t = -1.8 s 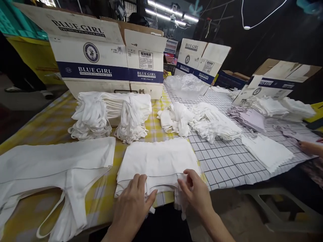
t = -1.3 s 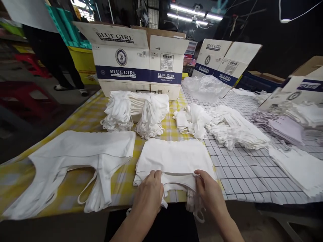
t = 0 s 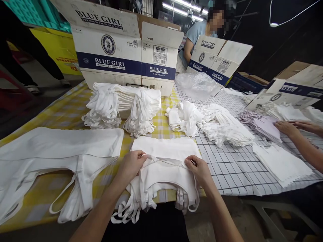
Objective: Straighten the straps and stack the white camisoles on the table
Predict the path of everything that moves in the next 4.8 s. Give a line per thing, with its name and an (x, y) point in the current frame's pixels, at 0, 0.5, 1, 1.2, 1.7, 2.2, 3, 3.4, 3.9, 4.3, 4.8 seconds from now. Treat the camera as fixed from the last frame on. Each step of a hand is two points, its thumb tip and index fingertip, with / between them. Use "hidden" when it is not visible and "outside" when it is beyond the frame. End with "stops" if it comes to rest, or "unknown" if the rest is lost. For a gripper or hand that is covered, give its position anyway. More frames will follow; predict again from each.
white camisole: (166, 165) (166, 168) (166, 167) (166, 168) (167, 168) (165, 163) (164, 162) (166, 161) (165, 159) (165, 160) (164, 162)
left hand: (150, 155)/(147, 161) (148, 156)/(147, 158) (132, 186)/(132, 176) (133, 190)/(132, 180) (135, 196)/(135, 185) (138, 150)/(132, 148) (137, 142)/(134, 143) (137, 143)/(135, 137) (137, 142)/(134, 143) (136, 142)/(136, 139) (138, 141)/(137, 141)
right hand: (188, 160)/(186, 163) (188, 161)/(187, 163) (206, 175)/(203, 170) (208, 178)/(204, 174) (207, 202)/(199, 195) (198, 151)/(198, 152) (196, 150)/(197, 148) (198, 150)/(198, 145) (195, 148)/(196, 150) (198, 147)/(195, 147) (195, 150)/(194, 150)

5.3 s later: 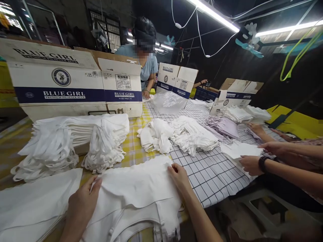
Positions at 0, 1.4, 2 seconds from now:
white camisole: (137, 193) (137, 204) (129, 206)
left hand: (100, 179)/(98, 179) (90, 185)/(92, 182) outside
right hand: (170, 167)/(171, 173) (181, 165)/(179, 164) (181, 192)/(178, 194)

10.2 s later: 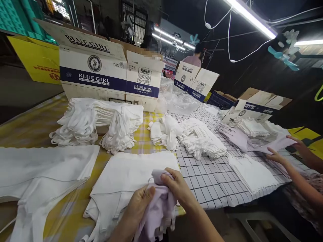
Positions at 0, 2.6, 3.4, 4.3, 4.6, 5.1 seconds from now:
lilac camisole: (157, 202) (141, 171) (132, 180) (147, 189) (142, 197) (138, 201)
crumpled white camisole: hidden (177, 109) (154, 184) (188, 175) stops
left hand: (156, 186)/(161, 192) (139, 167)/(137, 162) (157, 170)/(162, 166) (152, 169)/(152, 177) (146, 170)/(141, 181) (143, 174)/(143, 167)
right hand: (162, 176)/(162, 183) (191, 92)/(190, 97) (154, 172)/(153, 163) (169, 170)/(172, 155) (146, 175)/(140, 182) (156, 172)/(152, 167)

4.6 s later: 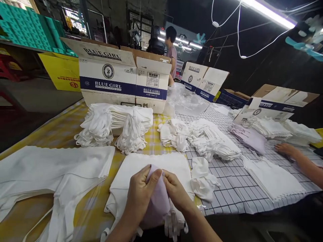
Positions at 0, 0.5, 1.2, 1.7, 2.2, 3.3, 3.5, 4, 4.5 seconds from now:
lilac camisole: (157, 196) (153, 200) (161, 185) (152, 184) (152, 184) (159, 184) (158, 185) (165, 203) (172, 214)
crumpled white camisole: (203, 178) (203, 178) (196, 185) (175, 194) (190, 200) (196, 187) (196, 187) (207, 180) (207, 180)
left hand: (160, 171)/(156, 180) (156, 174)/(156, 168) (168, 168)/(161, 153) (179, 179)/(178, 172) (198, 210)/(193, 196) (155, 168)/(157, 172) (157, 167)/(157, 176) (165, 176)/(166, 184) (159, 187)/(166, 182)
right hand: (161, 175)/(154, 182) (168, 172)/(165, 167) (208, 168)/(203, 175) (180, 177)/(178, 172) unknown

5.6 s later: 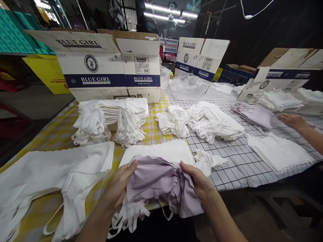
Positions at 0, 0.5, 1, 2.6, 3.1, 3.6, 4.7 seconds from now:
lilac camisole: (160, 183) (156, 176) (159, 169) (250, 152) (259, 109) stops
crumpled white camisole: (207, 162) (207, 162) (207, 162) (207, 162) (207, 162) (200, 164) (210, 166)
left hand: (140, 162)/(146, 162) (136, 149)/(139, 154) (137, 145)/(142, 151) unknown
right hand: (181, 162)/(175, 166) (174, 170)/(174, 171) (184, 157)/(184, 163) (256, 143)/(253, 143) (279, 109)/(276, 110) (218, 160)/(210, 147) (217, 158)/(216, 160)

